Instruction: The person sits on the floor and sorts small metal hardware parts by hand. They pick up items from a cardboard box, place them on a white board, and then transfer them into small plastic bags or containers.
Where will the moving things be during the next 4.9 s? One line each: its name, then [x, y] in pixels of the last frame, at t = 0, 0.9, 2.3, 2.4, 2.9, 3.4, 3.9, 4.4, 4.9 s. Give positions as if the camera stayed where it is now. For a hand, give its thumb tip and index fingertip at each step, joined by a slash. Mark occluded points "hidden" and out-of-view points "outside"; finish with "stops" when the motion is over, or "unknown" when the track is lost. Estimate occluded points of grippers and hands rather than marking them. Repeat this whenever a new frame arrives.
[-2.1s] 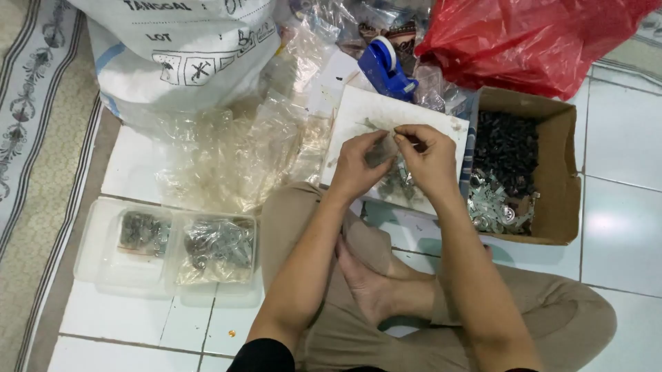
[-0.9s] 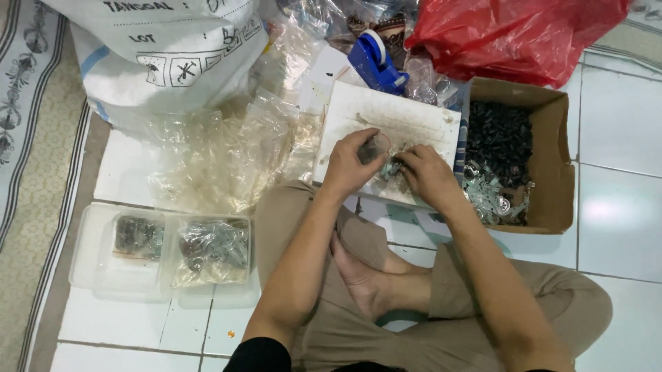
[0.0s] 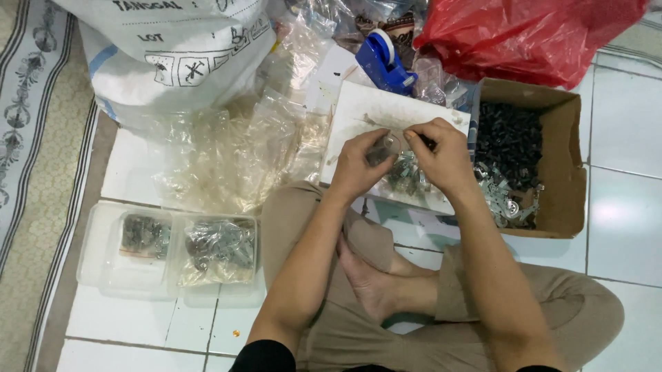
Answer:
right hand: [407, 133]/[405, 130] [401, 168]/[399, 155] [407, 176]/[406, 162] [407, 175]/[408, 164] [423, 148]/[424, 145] [400, 151]/[397, 139] [423, 176]/[428, 166] [414, 177]/[416, 170] [395, 181]/[395, 164]

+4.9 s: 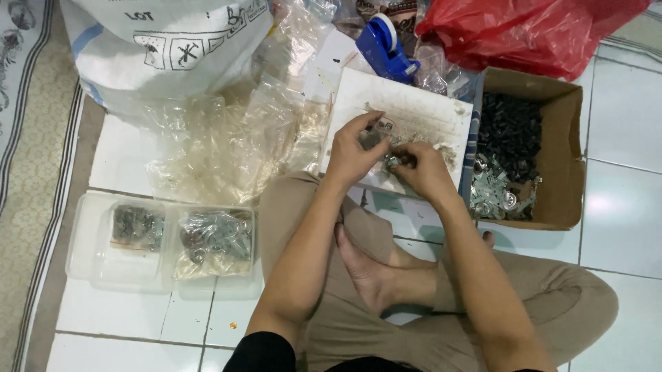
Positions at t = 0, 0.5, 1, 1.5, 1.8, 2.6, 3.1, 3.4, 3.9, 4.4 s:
small clear plastic bag of metal parts: [375, 133] [383, 138] [372, 132] [377, 136] [379, 137] [385, 141] [393, 152] [406, 162] [409, 165] [364, 154]
left hand: [390, 140]/[382, 114] [395, 145]/[393, 117] [389, 137]/[383, 110] [393, 145]/[388, 118] [396, 145]/[389, 118] [398, 151]/[395, 121] [402, 159]/[411, 136] [408, 165]/[413, 162] [420, 172]/[420, 166] [375, 150]/[373, 149]
right hand: [393, 170]/[394, 153] [410, 145]/[420, 131] [406, 148]/[411, 126] [395, 162]/[394, 151] [395, 160]/[393, 150] [413, 135]/[411, 126] [409, 150]/[414, 149] [421, 167]/[422, 163] [428, 171]/[424, 163] [375, 184]/[385, 149]

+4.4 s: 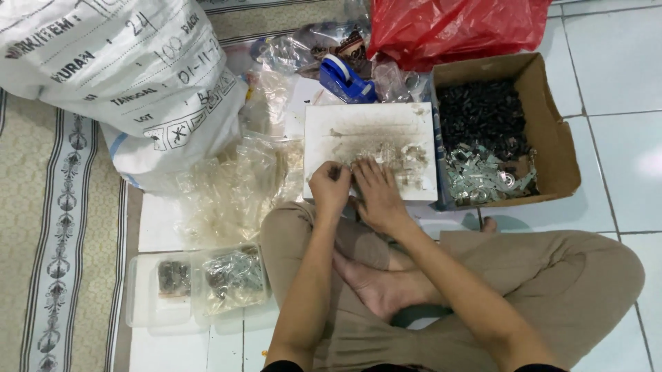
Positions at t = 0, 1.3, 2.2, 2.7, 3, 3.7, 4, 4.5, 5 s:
small clear plastic bag of metal parts: [342, 174] [339, 169] [180, 282] stops
left hand: [343, 168]/[344, 168] [328, 170]/[326, 165] [175, 302]/[181, 302] [269, 242]/[257, 232] [402, 222]/[401, 206] [455, 189]/[456, 183] [454, 191]/[452, 186] [469, 195]/[468, 196] [488, 176]/[480, 172]
right hand: [352, 197]/[353, 165] [358, 162]/[355, 149] [169, 282]/[154, 270] [385, 168]/[381, 153] [504, 182]/[508, 167] [491, 175]/[488, 170] [492, 181]/[486, 183] [502, 173]/[489, 173] [505, 188]/[487, 174]

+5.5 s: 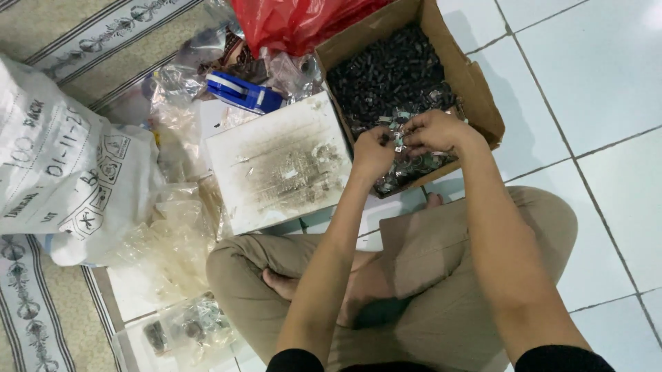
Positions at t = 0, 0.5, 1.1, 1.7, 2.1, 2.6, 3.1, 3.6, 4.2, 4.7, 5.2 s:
handful of silver metal clips: [397, 137] [336, 147] [289, 160] [294, 165] [294, 165] [294, 165] [294, 165] [294, 165] hidden hidden hidden
handful of silver metal clips: hidden hidden hidden hidden hidden hidden [407, 126] [403, 125] [301, 151] [293, 159] [298, 161]
left hand: [394, 142]/[393, 133] [327, 151]/[328, 143] [269, 178]/[267, 156] [375, 172]/[379, 153] [394, 167]/[393, 159] [393, 160]/[394, 157] [407, 141]/[407, 139] [400, 124]/[396, 119] [289, 162]/[286, 154] [281, 181]/[271, 157] [298, 181]/[277, 161]
right hand: [403, 143]/[401, 132] [335, 152]/[335, 140] [296, 160]/[283, 149] [423, 137]/[417, 125] [428, 148]/[424, 146] [429, 142]/[425, 143] [418, 101]/[414, 140] [402, 121]/[407, 122] [305, 153]/[302, 146] [305, 156]/[292, 150] [311, 147]/[300, 140]

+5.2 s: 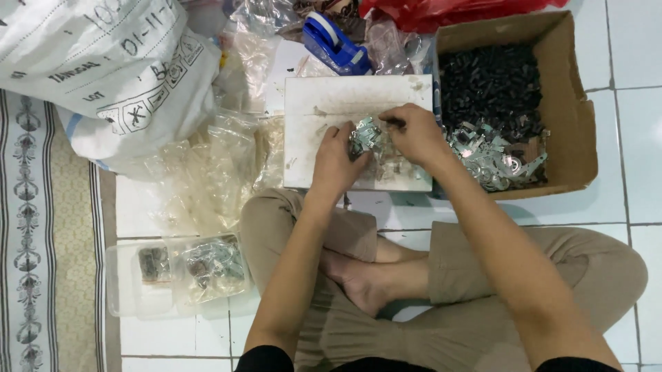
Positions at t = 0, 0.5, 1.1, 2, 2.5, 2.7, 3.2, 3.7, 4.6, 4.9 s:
handful of silver metal clips: hidden hidden hidden [397, 130] [368, 134] [368, 134] [362, 127] hidden hidden hidden
left hand: [369, 156]/[353, 128] [467, 164]/[467, 170] [452, 170]/[452, 175] [397, 140]/[399, 134] [358, 144]/[356, 132] [352, 137]/[353, 128] [372, 143]/[373, 131] [394, 144]/[383, 117] [263, 172]/[263, 174] [295, 137]/[298, 138]
right hand: [391, 127]/[381, 116] [487, 163]/[480, 161] [482, 162]/[465, 161] [402, 131]/[400, 128] [398, 139]/[387, 124] [385, 148]/[385, 123] [382, 143]/[379, 136] [467, 160]/[459, 153] [372, 154]/[375, 145] [376, 151]/[380, 138]

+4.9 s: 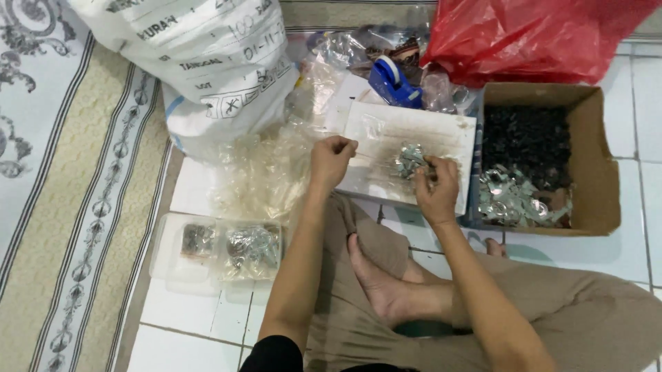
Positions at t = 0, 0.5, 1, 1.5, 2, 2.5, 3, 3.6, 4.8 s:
small clear plastic bag: [362, 134] [414, 157] [413, 163] [412, 164] [414, 163] [420, 176] [408, 175] [408, 173] [395, 162]
left hand: [354, 144]/[355, 146] [406, 171]/[402, 157] [411, 183]/[414, 177] [414, 184]/[414, 182] [417, 179]/[416, 180] [420, 195]/[425, 165] [416, 193]/[417, 158] [415, 191]/[416, 162] [401, 174]/[398, 149]
right hand: [419, 169]/[424, 159] [419, 176]/[431, 157] [413, 180]/[427, 158] [418, 179]/[428, 158] [423, 181]/[431, 162] [429, 184]/[450, 149] [417, 179]/[438, 148] [412, 178]/[428, 149] [414, 165]/[410, 155]

